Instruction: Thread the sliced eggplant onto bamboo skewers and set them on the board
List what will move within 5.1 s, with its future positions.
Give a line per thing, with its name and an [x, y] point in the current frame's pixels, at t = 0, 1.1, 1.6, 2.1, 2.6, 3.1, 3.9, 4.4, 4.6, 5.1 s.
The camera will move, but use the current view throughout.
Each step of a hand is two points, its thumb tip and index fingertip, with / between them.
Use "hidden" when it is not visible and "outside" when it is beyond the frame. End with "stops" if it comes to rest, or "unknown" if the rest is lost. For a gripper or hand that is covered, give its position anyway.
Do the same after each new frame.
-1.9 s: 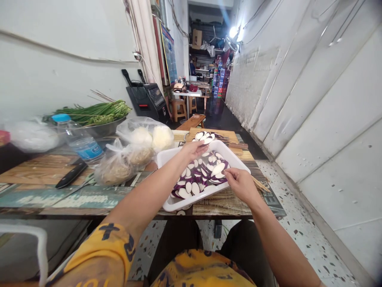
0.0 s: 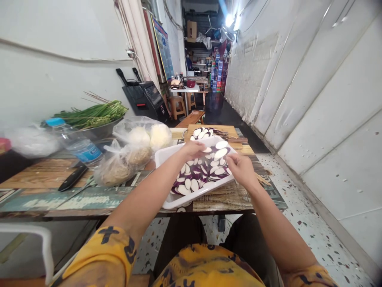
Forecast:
bamboo skewer with eggplant slices: [221, 151] [218, 163] [219, 161] [219, 159] [217, 147] [220, 146] [217, 148] [213, 154] stops
oval eggplant slice: [221, 145] [218, 158] [219, 157] [219, 155] [218, 143] [222, 143] [218, 144] [215, 151] stops
oval eggplant slice: [207, 150] [204, 141] [206, 142] [208, 142] [211, 140] [215, 138] [210, 141] [206, 148] stops
oval eggplant slice: hidden hidden hidden hidden hidden hidden [204, 151] [198, 137] stops
left hand: [208, 147]/[206, 146] [203, 141]/[201, 139] [206, 141]/[203, 140] [208, 141]/[204, 140] [204, 140]/[204, 140] unknown
right hand: [227, 158]/[223, 162] [226, 171]/[227, 180] [226, 170]/[229, 179] [226, 167]/[225, 175] [223, 154]/[220, 158] [225, 154]/[221, 158] [223, 156]/[220, 160] [222, 162]/[220, 169] [221, 164]/[220, 172] [221, 164]/[220, 172]

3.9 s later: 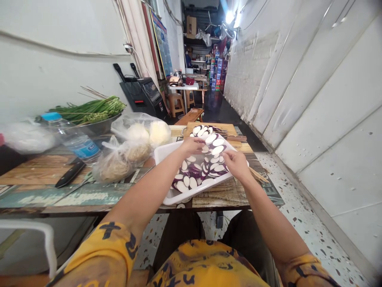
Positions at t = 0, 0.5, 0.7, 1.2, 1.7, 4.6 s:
bamboo skewer with eggplant slices: [217, 146] [213, 152] [212, 153] [212, 152] [214, 152] [203, 127]
oval eggplant slice: [218, 142] [215, 148] [213, 150] [214, 150] [215, 150] hidden
oval eggplant slice: [211, 139] [206, 146] [205, 148] [205, 148] [207, 146] hidden
oval eggplant slice: [204, 148] [198, 135] [199, 135] [199, 135] [202, 137] hidden
left hand: [206, 146]/[206, 143] [197, 135]/[195, 133] [196, 134]/[195, 133] [197, 134]/[197, 134] [201, 135]/[202, 134] [201, 159]/[205, 162]
right hand: [223, 154]/[220, 157] [222, 160]/[220, 166] [221, 162]/[220, 169] [221, 162]/[220, 169] [222, 162]/[221, 170] [237, 155]/[239, 160]

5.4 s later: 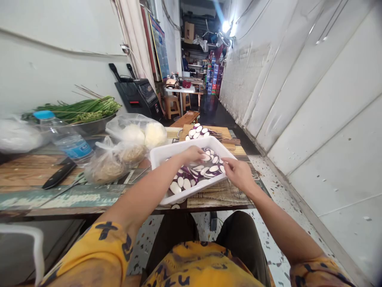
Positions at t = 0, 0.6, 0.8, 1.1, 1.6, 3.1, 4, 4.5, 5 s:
thin bamboo skewer: [220, 159] [213, 160] [213, 159] [213, 158] [215, 157] [212, 148] [216, 150] [215, 153] [214, 154]
oval eggplant slice: [205, 157] [203, 145] [204, 144] [203, 144] [206, 143] [208, 141] [212, 141] [208, 139] [204, 137]
left hand: [208, 158]/[206, 159] [203, 145]/[203, 142] [203, 144]/[204, 142] [203, 144]/[204, 141] [204, 144]/[204, 141] [210, 139]/[209, 140] [213, 140]/[214, 138] [208, 136]/[207, 136] [204, 135]/[204, 135]
right hand: [225, 163]/[220, 159] [219, 166]/[215, 164] [219, 166]/[216, 165] [219, 166]/[215, 164] [220, 165]/[216, 163] [215, 151]/[211, 154] [221, 155]/[215, 149] [221, 164]/[216, 158] [222, 166]/[217, 159]

